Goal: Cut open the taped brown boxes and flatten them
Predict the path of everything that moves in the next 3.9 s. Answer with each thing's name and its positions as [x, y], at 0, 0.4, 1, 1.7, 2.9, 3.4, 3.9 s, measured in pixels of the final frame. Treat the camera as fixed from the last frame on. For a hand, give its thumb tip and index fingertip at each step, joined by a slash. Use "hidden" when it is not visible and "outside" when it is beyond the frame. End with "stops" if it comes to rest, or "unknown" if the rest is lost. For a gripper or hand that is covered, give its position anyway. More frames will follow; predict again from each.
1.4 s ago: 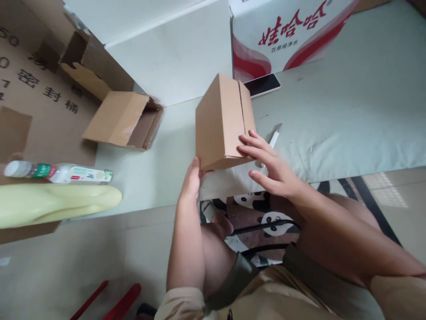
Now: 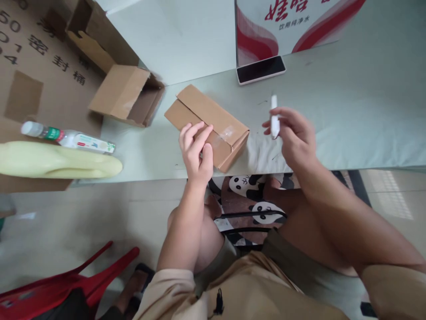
small brown cardboard box: [208, 127] [212, 126] [214, 127] [221, 129] [220, 128] [220, 126] [213, 130]
white utility knife: [274, 116] [281, 152] [261, 171] [275, 177] [267, 178] [279, 113] [270, 120]
left hand: [207, 143]/[212, 127] [215, 145]/[215, 122] [217, 145]/[217, 129] [221, 148]/[220, 131] [221, 149]/[219, 132] [220, 149]/[218, 133] [211, 158]/[209, 139]
right hand: [274, 122]/[267, 115] [283, 163]/[276, 159] [258, 174]/[247, 177] [273, 178]/[263, 183] [263, 179]/[252, 181] [266, 137]/[272, 116] [256, 140]/[257, 134]

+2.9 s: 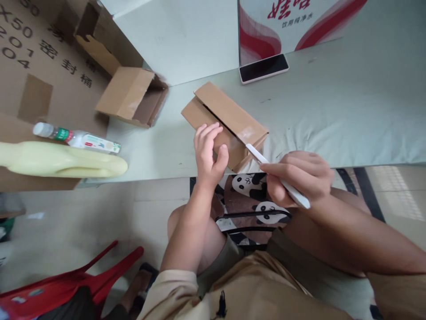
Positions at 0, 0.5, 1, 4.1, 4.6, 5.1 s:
small brown cardboard box: [225, 125] [225, 123] [219, 127] [233, 154] [211, 117] [309, 116]
white utility knife: [274, 173] [285, 109] [274, 117] [272, 90] stops
left hand: [226, 146]/[224, 130] [225, 146]/[223, 130] [216, 155]/[214, 137] unknown
right hand: [269, 174]/[259, 176] [271, 134]/[276, 113] [260, 138]/[261, 132] [271, 114]/[266, 124] [266, 135]/[260, 121] [359, 140]/[357, 161]

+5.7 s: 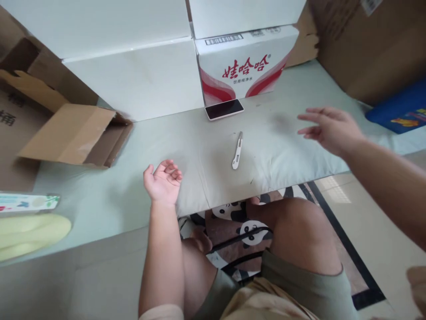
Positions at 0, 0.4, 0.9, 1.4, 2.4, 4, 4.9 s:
small brown cardboard box: [79, 136] [79, 136] [79, 136] [129, 144] [207, 170] [203, 170] [182, 158]
white utility knife: [238, 150] [231, 164] [238, 142] stops
left hand: [149, 163]/[168, 162] [127, 174]/[146, 173] [96, 191]/[108, 191] [69, 220]/[82, 212] [150, 190]/[150, 174] [146, 188]/[154, 193] [131, 170]/[141, 158]
right hand: [305, 111]/[307, 109] [229, 154]/[229, 151] [91, 171]/[92, 154] [122, 145]/[132, 138] [249, 166]/[235, 164] [231, 150]/[235, 149] [227, 164]/[216, 152]

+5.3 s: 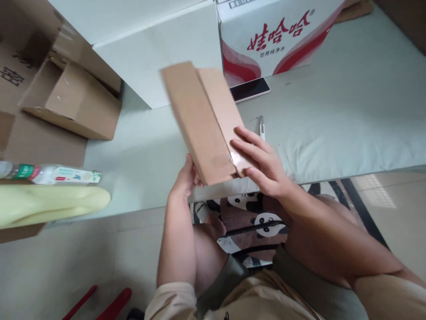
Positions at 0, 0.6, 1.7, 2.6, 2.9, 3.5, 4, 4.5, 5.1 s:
small brown cardboard box: [208, 123] [215, 156] [222, 152] [221, 150] [222, 148] [220, 149] [222, 150] [221, 149] [199, 157]
white utility knife: [262, 129] [262, 129] [285, 188] [297, 193] [278, 191] [262, 181] [269, 182] [288, 159] [305, 139]
left hand: [197, 151]/[207, 165] [198, 163]/[207, 146] [206, 159]/[210, 142] [205, 156]/[211, 146] [205, 154]/[210, 146] [207, 154]/[210, 145] [208, 155]/[211, 145] [204, 158]/[208, 147] [152, 162]/[169, 161]
right hand: [245, 172]/[229, 142] [255, 149]/[239, 151] [295, 197]/[286, 202] [311, 208]/[306, 219] [295, 207]/[290, 223] [287, 212]/[280, 224] [293, 214]/[285, 224] unknown

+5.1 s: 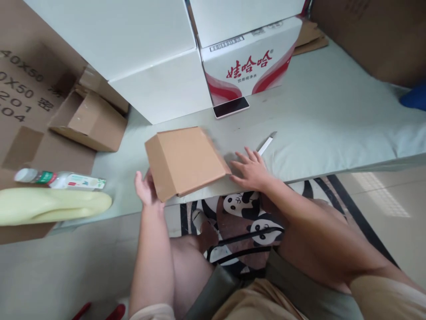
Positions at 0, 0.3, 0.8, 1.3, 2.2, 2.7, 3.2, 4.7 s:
small brown cardboard box: [186, 163] [202, 150] [206, 146] [220, 163] [223, 173] [225, 205] [205, 156] [291, 47]
left hand: [146, 167]/[161, 167] [171, 164]/[171, 166] [183, 165]/[183, 163] [175, 172]/[171, 154] [191, 175]/[186, 168] unknown
right hand: [230, 177]/[230, 161] [221, 170]/[222, 153] [242, 139]/[248, 153] [264, 136]/[270, 149] unknown

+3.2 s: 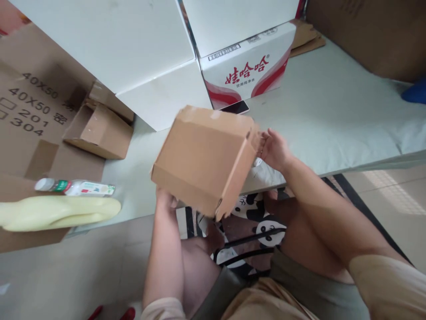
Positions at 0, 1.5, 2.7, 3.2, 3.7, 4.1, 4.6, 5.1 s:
small brown cardboard box: [208, 160] [287, 53] stops
small brown cardboard box: [99, 131] [99, 131] [87, 146] [142, 171] [195, 157] [200, 156] [194, 154] [198, 138]
left hand: [173, 169]/[173, 165] [180, 163]/[181, 158] [139, 177]/[144, 172] [101, 207]/[100, 199] [149, 173]/[167, 165] [170, 159]/[161, 150] [158, 162]/[160, 156] [183, 162]/[193, 171]

